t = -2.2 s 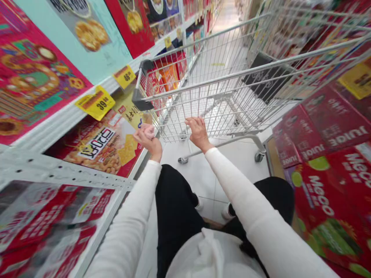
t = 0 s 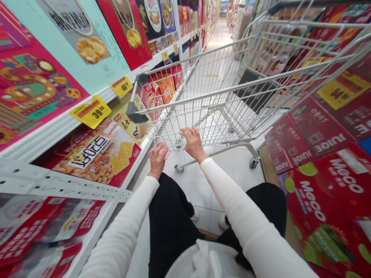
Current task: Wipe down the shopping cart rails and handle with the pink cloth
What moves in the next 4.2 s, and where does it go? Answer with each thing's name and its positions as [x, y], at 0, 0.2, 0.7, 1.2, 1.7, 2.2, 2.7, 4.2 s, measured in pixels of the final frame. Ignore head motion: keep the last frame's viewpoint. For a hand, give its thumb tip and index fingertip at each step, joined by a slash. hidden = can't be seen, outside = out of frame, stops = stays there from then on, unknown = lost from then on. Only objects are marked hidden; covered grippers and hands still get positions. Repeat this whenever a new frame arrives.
pink cloth: [164, 151] [149, 147] [179, 146] [176, 144] [167, 138] [164, 133] [164, 125] [127, 127]
metal shopping cart: [214, 100] [214, 100] [213, 99] [213, 100] [214, 100] [212, 100] [212, 99] [209, 92]
left hand: [166, 150]/[165, 149] [154, 151]/[150, 144] [181, 148]/[179, 143] [179, 146]/[176, 140] [171, 142]/[165, 134] [169, 137]/[162, 130] [163, 130]/[157, 120] [138, 129]/[126, 124]
right hand: [189, 140]/[179, 134] [189, 140]/[179, 134] [187, 139]/[180, 134] [187, 139]/[180, 135] [188, 139]/[180, 136] [187, 139]/[180, 136] [188, 141]/[180, 136] [164, 109]/[169, 118]

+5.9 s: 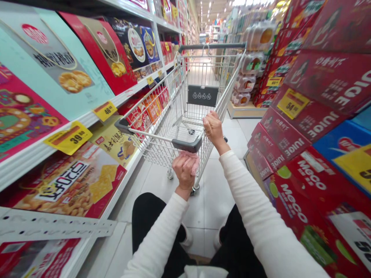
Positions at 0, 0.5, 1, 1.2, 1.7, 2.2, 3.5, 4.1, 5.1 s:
pink cloth: [190, 162] [199, 157] [214, 164] [209, 173] [209, 179] [211, 177] [192, 180] [188, 179] [209, 186]
left hand: [195, 162]/[197, 160] [202, 158]/[203, 158] [217, 164]/[221, 162] [213, 173]/[215, 172] [212, 177]/[214, 175] [212, 179]/[215, 178] [192, 186]/[193, 176] [193, 182]/[190, 175] [204, 182]/[204, 178]
right hand: [205, 118]/[206, 129] [213, 121]/[217, 130] [224, 121]/[223, 130] [225, 121]/[223, 130] [226, 121]/[225, 130] [230, 121]/[227, 130] [204, 151]/[200, 157] [204, 140]/[203, 144] [217, 181]/[215, 181]

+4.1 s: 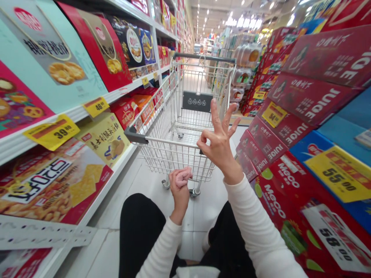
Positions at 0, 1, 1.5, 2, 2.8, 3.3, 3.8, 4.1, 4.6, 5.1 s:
pink cloth: [183, 177] [204, 183] [203, 179] [187, 176] [214, 149] [229, 132] [217, 138] [209, 142] [198, 139] [200, 142]
metal shopping cart: [185, 122] [185, 122] [185, 122] [185, 122] [190, 111] [194, 111] [194, 111] [198, 106] [199, 107] [201, 108]
left hand: [187, 180]/[185, 173] [200, 178]/[198, 176] [203, 178]/[201, 177] [191, 171]/[181, 162] [225, 156]/[223, 144] [227, 136]/[230, 131] [219, 144]/[221, 144] [213, 149]/[219, 144] [203, 144]/[207, 137] [204, 147]/[206, 144]
right hand: [202, 139]/[201, 143] [211, 177]/[209, 178] [209, 183]/[213, 177] [209, 190]/[204, 185] [214, 116]/[220, 127] [221, 106]/[217, 123] [219, 106]/[213, 121] [234, 123]/[217, 131] [234, 136]/[223, 143] [237, 136]/[227, 144]

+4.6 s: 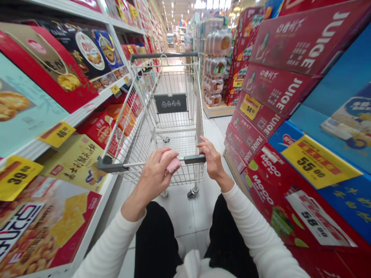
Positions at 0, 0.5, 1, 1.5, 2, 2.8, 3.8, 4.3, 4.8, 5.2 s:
pink cloth: [171, 162] [174, 164] [183, 164] [157, 170] [151, 172] [143, 166] [166, 170] [169, 170] [149, 177] [163, 176]
left hand: [177, 166]/[181, 157] [179, 168]/[182, 163] [190, 168]/[185, 163] [163, 171]/[165, 159] [159, 175]/[155, 158] [153, 167]/[145, 165] [171, 169]/[168, 163] [166, 168]/[172, 167] [155, 173]/[152, 166] [165, 174]/[169, 164]
right hand: [208, 152]/[199, 159] [211, 150]/[203, 158] [208, 152]/[200, 159] [210, 152]/[204, 160] [209, 153]/[202, 160] [212, 153]/[205, 160] [221, 151]/[211, 158] [225, 149]/[217, 157] [221, 148]/[215, 151] [194, 157]/[196, 165]

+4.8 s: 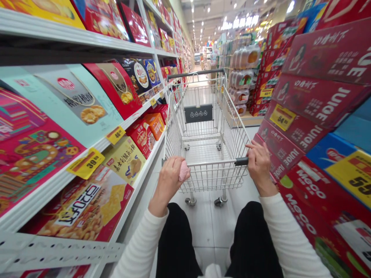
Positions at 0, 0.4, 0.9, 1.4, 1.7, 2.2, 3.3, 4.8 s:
pink cloth: [184, 171] [196, 172] [188, 176] [175, 158] [176, 158] [181, 180] [160, 206] [164, 185]
metal shopping cart: [201, 135] [204, 133] [205, 133] [206, 133] [206, 133] [198, 137] [193, 144] [193, 144]
left hand: [188, 169]/[186, 162] [197, 170]/[201, 162] [190, 172]/[191, 165] [181, 155]/[183, 156] [180, 155]/[182, 154] [190, 177]/[179, 174] [141, 200]/[157, 190] [163, 182]/[157, 183]
right hand: [251, 152]/[244, 156] [223, 159]/[225, 167] [227, 158]/[230, 166] [228, 157]/[231, 166] [228, 157]/[230, 166] [211, 163]/[211, 166] [206, 171]/[207, 171] [201, 171]/[202, 169]

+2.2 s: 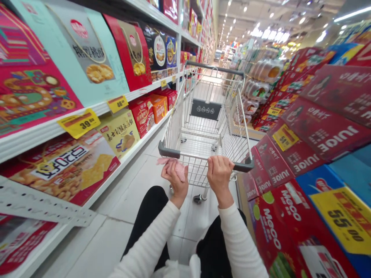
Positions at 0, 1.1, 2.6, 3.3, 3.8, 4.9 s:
pink cloth: [175, 168] [149, 185] [156, 167] [152, 157] [156, 156] hidden
metal shopping cart: [205, 131] [198, 136] [198, 136] [198, 137] [196, 137] [200, 137]
left hand: [184, 167]/[175, 162] [132, 174]/[150, 170] [156, 164]/[149, 164] [153, 157]/[144, 155] [157, 156]/[149, 154] unknown
right hand: [209, 160]/[208, 162] [203, 165]/[204, 166] [198, 164]/[199, 163] [196, 167]/[196, 159] [195, 168]/[194, 156] [204, 161]/[207, 165]

